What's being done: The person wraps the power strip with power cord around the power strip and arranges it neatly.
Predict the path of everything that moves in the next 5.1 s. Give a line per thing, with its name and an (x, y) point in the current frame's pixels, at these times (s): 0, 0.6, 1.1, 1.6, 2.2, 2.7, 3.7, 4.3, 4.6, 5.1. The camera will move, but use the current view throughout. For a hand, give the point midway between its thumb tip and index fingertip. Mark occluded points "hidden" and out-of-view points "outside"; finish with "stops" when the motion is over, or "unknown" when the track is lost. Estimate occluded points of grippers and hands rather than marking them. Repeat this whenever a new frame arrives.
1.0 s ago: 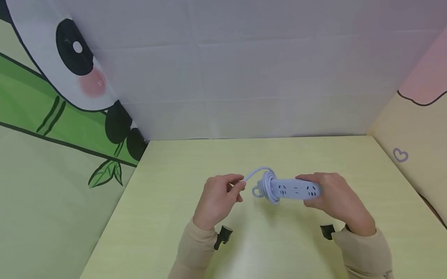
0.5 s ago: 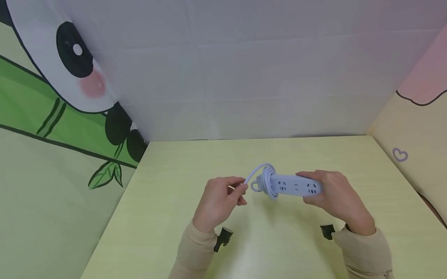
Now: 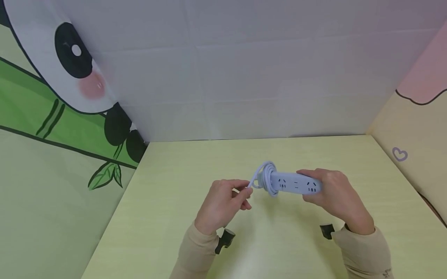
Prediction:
white power strip with cord: (288, 182) (289, 178) (291, 177) (298, 168) (297, 168) (292, 171) (288, 175) (283, 184) (276, 194) (270, 203)
left hand: (247, 190) (250, 194) (263, 203) (265, 205) (266, 209) (263, 207) (247, 194) (237, 192) (234, 190) (234, 186)
right hand: (295, 184) (297, 180) (297, 179) (306, 173) (303, 174) (296, 176) (293, 180) (289, 189) (284, 196) (278, 204)

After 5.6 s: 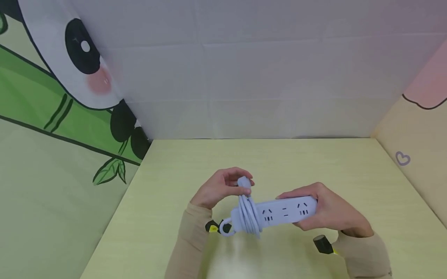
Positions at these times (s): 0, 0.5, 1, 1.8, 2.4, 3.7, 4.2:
white power strip with cord: (272, 213) (271, 213) (272, 217) (277, 200) (280, 191) (270, 214) (270, 219)
left hand: (244, 183) (245, 183) (249, 191) (268, 204) (268, 189) (267, 205) (266, 202)
right hand: (279, 211) (278, 213) (280, 216) (284, 201) (282, 195) (269, 209) (273, 209)

